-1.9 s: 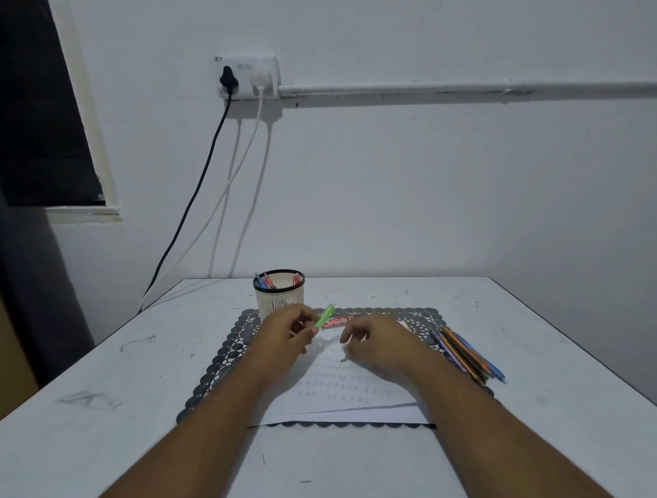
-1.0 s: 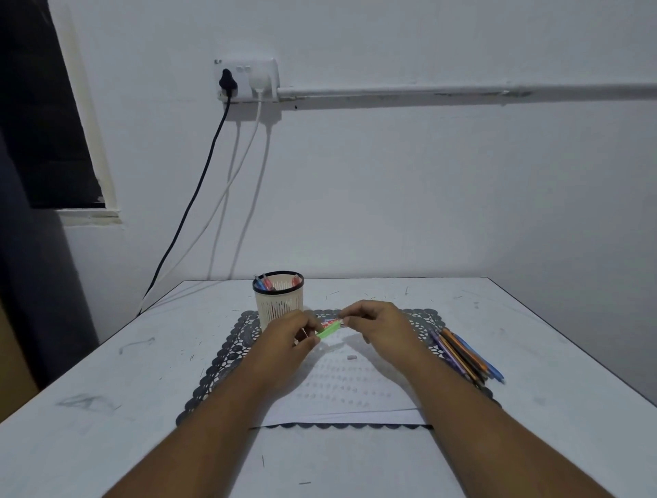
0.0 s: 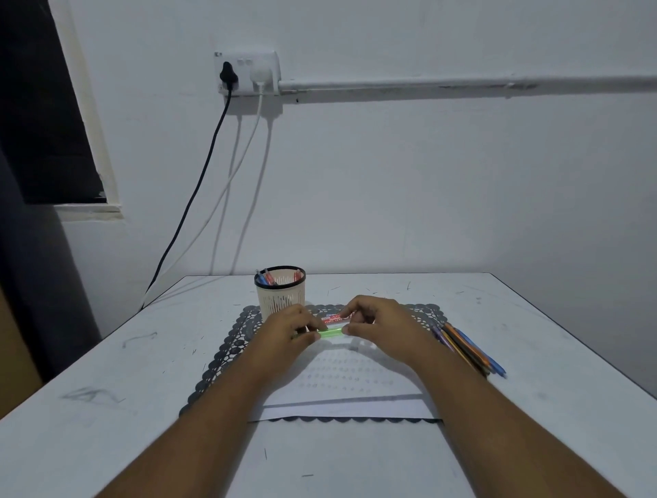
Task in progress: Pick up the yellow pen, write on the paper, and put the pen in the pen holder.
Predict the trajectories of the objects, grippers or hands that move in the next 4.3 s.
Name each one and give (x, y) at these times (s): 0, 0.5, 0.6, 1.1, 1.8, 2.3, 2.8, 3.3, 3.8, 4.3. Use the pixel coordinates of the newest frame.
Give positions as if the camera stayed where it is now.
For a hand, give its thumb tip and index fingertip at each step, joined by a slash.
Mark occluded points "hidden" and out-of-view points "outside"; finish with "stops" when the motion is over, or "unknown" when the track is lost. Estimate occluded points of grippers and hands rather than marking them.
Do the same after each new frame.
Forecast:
green mechanical pencil: (324, 334) (321, 339) (322, 338) (322, 337) (325, 329) (345, 313) (358, 313) stops
small grey pencil cap: (352, 351) (352, 350) (353, 346) (345, 331) (344, 322) hidden hidden hidden hidden hidden
left hand: (315, 334)/(324, 329) (311, 336)/(319, 335) (312, 338)/(320, 336) (311, 337)/(320, 335) (316, 331)/(323, 328) (326, 341)/(334, 333) (333, 349)/(332, 349) stops
right hand: (346, 329)/(343, 320) (353, 349)/(359, 350) (356, 343)/(360, 346) (355, 335)/(348, 335) (345, 319)/(341, 320) (364, 285)/(355, 287) (379, 280)/(372, 296) (377, 285)/(378, 301) (381, 282)/(382, 299) (378, 278)/(370, 289)

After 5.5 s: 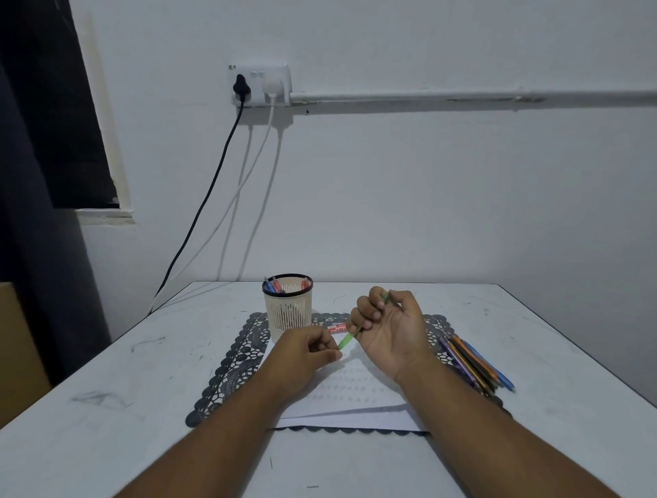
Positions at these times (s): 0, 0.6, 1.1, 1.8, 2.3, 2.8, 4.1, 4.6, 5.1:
green mechanical pencil: (363, 322) (365, 323) (364, 323) (367, 320) (368, 320) (370, 319) (356, 328) (330, 331) (323, 329)
left hand: (340, 354)/(335, 357) (339, 353)/(335, 356) (339, 352)/(337, 354) (339, 348)/(336, 351) (341, 351)/(337, 352) (337, 349)/(339, 348) (276, 377)/(274, 350) (263, 373)/(274, 348) (264, 375)/(274, 348)
right hand: (385, 294)/(383, 309) (387, 295)/(387, 310) (391, 293)/(387, 310) (396, 294)/(395, 311) (394, 294)/(394, 311) (405, 292)/(397, 307) (331, 339)/(324, 340) (305, 353)/(303, 348) (301, 354)/(300, 349)

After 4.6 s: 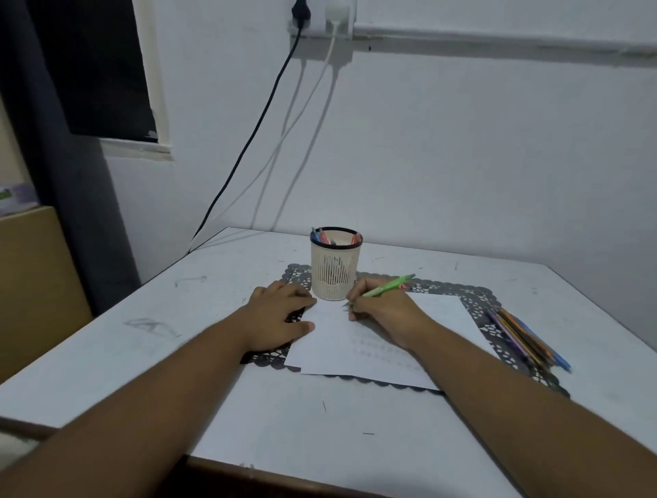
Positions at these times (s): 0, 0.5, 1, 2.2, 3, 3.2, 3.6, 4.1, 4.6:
green mechanical pencil: (380, 291) (373, 288) (350, 293) (341, 289) (346, 288) stops
right hand: (351, 309)/(351, 303) (347, 309)/(347, 304) (325, 314)/(323, 308) (317, 313)/(321, 309) (322, 311)/(326, 309) (323, 312)/(330, 312) stops

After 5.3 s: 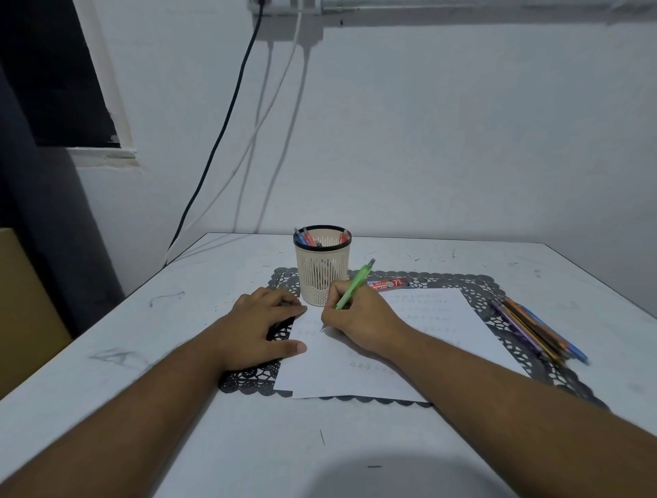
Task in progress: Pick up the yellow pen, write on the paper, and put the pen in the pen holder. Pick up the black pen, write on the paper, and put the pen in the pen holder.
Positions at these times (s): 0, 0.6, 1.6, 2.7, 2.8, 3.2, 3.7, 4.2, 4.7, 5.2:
green mechanical pencil: (350, 290) (347, 293) (417, 267) (347, 215) (342, 231) (347, 235) stops
purple mechanical pencil: (515, 325) (515, 325) (515, 325) (515, 325) (515, 325) (515, 325) (515, 325) (515, 325) (515, 325) (487, 312)
left hand: (305, 343)/(309, 306) (305, 343)/(308, 306) (301, 292)/(291, 273) (345, 291)/(303, 241) (345, 290)/(302, 241) (342, 285)/(283, 235) (392, 317)/(371, 328) (407, 338)/(385, 327) (421, 354)/(431, 329) (418, 354)/(426, 328)
right hand: (324, 319)/(331, 318) (322, 321)/(330, 321) (399, 269)/(389, 271) (351, 208)/(343, 190) (348, 210)/(341, 203) (377, 229)/(366, 225) (395, 318)/(403, 316) (483, 293)/(493, 277) (472, 304)/(493, 301) (460, 310)/(480, 312)

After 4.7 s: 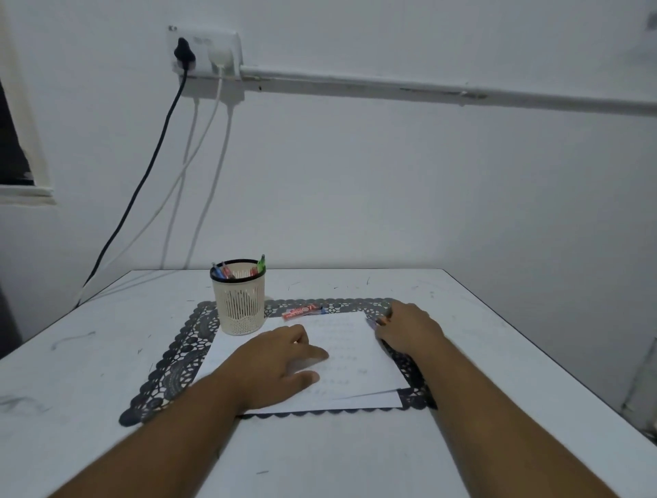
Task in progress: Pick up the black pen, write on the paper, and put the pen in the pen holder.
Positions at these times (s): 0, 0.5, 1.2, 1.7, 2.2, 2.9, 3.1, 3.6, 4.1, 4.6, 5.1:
purple mechanical pencil: (378, 327) (371, 326) (294, 336) (291, 331) (292, 330) (291, 340) (292, 351) stops
left hand: (317, 368)/(330, 346) (316, 368)/(326, 346) (299, 336)/(295, 333) (289, 331)/(291, 325) (290, 329)/(291, 324) (293, 335)/(298, 334) (291, 347)/(302, 343) (288, 347)/(299, 343) (291, 349)/(300, 348) stops
right hand: (369, 322)/(388, 319) (359, 328)/(376, 328) (302, 332)/(304, 344) (315, 327)/(309, 329) (316, 327)/(314, 330) (333, 322)/(319, 322) (325, 336)/(320, 334) (317, 334)/(310, 343) (321, 301)/(317, 293) (329, 309)/(325, 312) (332, 306)/(334, 306)

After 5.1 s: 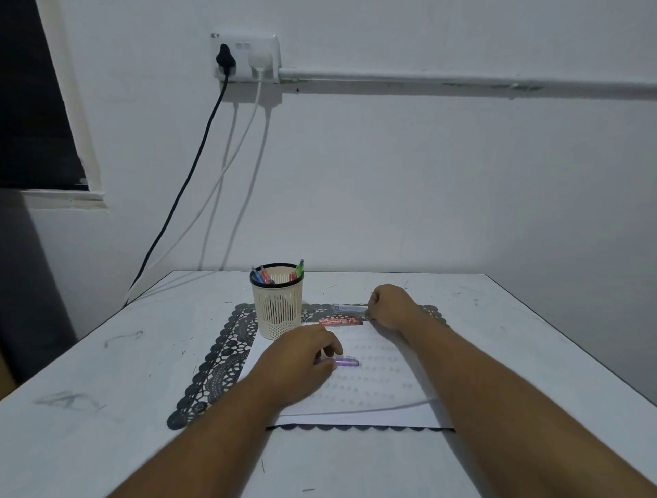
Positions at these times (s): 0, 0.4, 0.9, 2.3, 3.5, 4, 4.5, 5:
clear lead case with blue cap: (353, 309) (339, 313) (336, 321) (330, 316) (330, 324) stops
left hand: (334, 360)/(341, 353) (318, 324)/(328, 307) (327, 323)/(330, 314) (329, 319)/(330, 313) (328, 333)/(326, 328) (330, 337)/(331, 324) stops
right hand: (370, 313)/(372, 313) (359, 318)/(357, 314) (342, 316)/(337, 314) (341, 328)/(335, 329) (352, 318)/(346, 313) (351, 310)/(345, 306) (358, 306)/(351, 304) (352, 309)/(353, 304)

